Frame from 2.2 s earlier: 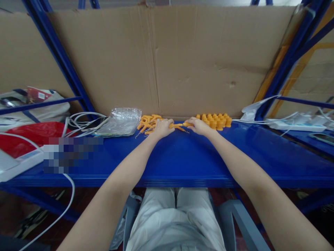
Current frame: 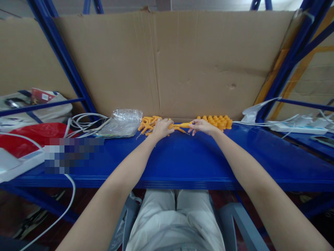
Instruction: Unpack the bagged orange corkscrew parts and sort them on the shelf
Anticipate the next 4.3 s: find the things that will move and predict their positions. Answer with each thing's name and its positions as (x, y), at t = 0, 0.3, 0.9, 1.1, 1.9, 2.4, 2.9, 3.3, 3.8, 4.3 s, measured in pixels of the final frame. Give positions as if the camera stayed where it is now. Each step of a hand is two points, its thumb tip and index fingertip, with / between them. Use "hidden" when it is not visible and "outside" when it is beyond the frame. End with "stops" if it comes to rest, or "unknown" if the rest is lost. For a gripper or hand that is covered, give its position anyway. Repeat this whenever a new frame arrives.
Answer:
right hand: (185, 126)/(189, 126) (185, 122)/(188, 124) (183, 126)/(182, 124) (183, 127)/(182, 126) (185, 128)/(184, 124) (184, 127)/(185, 125) (185, 127)/(185, 126) (185, 128)/(185, 127) (185, 129)/(185, 129) (185, 129)/(186, 131)

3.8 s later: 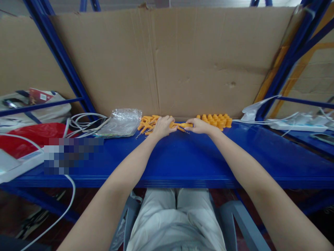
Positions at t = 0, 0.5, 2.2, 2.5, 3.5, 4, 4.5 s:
orange T-handle corkscrew: (175, 125) (176, 124) (191, 107) (191, 106) (194, 110) stops
orange corkscrew sleeve: (187, 125) (187, 126) (197, 116) (194, 116) (193, 119) stops
orange T-handle corkscrew: (181, 129) (181, 129) (181, 129) (181, 129) (184, 135) stops
left hand: (175, 126)/(173, 123) (176, 126)/(174, 123) (181, 133)/(185, 128) (183, 133)/(185, 128) (188, 136)/(189, 137) stops
right hand: (184, 128)/(184, 128) (184, 128)/(185, 130) (194, 115)/(196, 120) (191, 116)/(194, 121) (191, 119)/(194, 116) (194, 118)/(195, 116) (196, 121)/(194, 120)

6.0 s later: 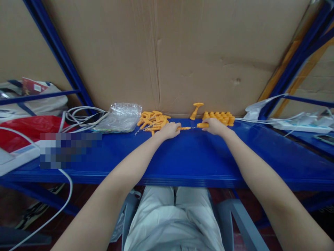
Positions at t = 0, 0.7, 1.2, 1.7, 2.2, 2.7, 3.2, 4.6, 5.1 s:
orange T-handle corkscrew: (182, 128) (182, 123) (182, 123) (180, 122) (179, 123) (179, 122) (179, 123) (192, 103) (190, 104)
orange corkscrew sleeve: (202, 125) (195, 124) (193, 124) (193, 123) (192, 123) (192, 123) (192, 123) (194, 113) (188, 114)
left hand: (178, 129)/(179, 128) (178, 125)/(180, 122) (177, 126)/(180, 121) (176, 124)/(177, 120) (179, 124)/(177, 122) (179, 124)/(177, 122) (180, 124)/(177, 122) (175, 118)/(174, 108) (170, 119)/(172, 112)
right hand: (200, 129)/(199, 125) (193, 127)/(190, 123) (192, 127)/(188, 123) (193, 127)/(192, 118) (191, 119)/(195, 127) (192, 125)/(192, 120) (194, 115)/(196, 128) (190, 111)/(193, 113) (186, 109)/(186, 111)

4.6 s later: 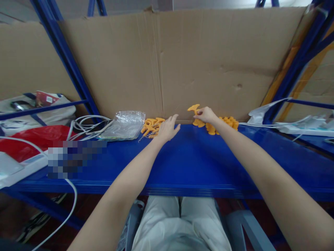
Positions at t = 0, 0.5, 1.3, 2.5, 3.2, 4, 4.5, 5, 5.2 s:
orange corkscrew sleeve: (197, 119) (190, 120) (191, 121) (195, 121) stops
left hand: (178, 124)/(177, 115) (173, 125)/(175, 119) (175, 126)/(177, 121) (175, 128)/(177, 126) (175, 129)/(177, 128) stops
right hand: (193, 117)/(196, 119) (189, 115)/(189, 117) (191, 119)/(194, 117) (195, 118)/(198, 116) (210, 119)/(211, 117) (210, 118)/(209, 118) (212, 117)/(213, 117) (211, 118)/(210, 118) (211, 119)/(209, 119)

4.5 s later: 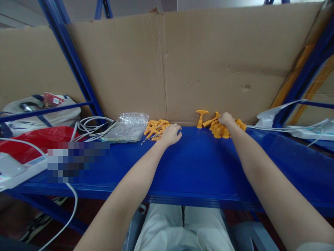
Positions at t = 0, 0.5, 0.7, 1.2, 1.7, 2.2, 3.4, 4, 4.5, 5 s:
orange corkscrew sleeve: hidden hidden hidden (219, 116) (214, 114) (203, 136) (202, 135) (202, 134) (198, 137) (202, 134)
orange T-handle corkscrew: hidden hidden hidden hidden hidden hidden (172, 126) (174, 119) (179, 121) (183, 134)
left hand: (179, 132)/(181, 131) (179, 132)/(181, 132) (179, 132)/(181, 132) (178, 132)/(181, 132) (176, 137)/(179, 137) (174, 137)/(178, 136) (172, 129)/(169, 129) (173, 116)/(173, 111) (173, 119)/(180, 115) (177, 136)/(177, 131)
right hand: (218, 119)/(218, 119) (217, 120)/(216, 121) (216, 122)/(215, 122) (216, 120)/(216, 120) (214, 113)/(215, 112) (202, 135)/(201, 129) (200, 138)/(200, 136) (200, 137)/(200, 135) (198, 140)/(194, 135) (203, 137)/(201, 134)

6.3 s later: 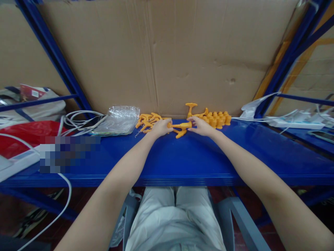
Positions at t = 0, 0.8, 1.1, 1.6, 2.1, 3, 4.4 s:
right hand: (187, 129)/(185, 121) (185, 125)/(189, 125) (188, 117)/(191, 129) (186, 126)/(189, 125) (186, 125)/(190, 126) (185, 126)/(186, 120) (181, 127)/(179, 122)

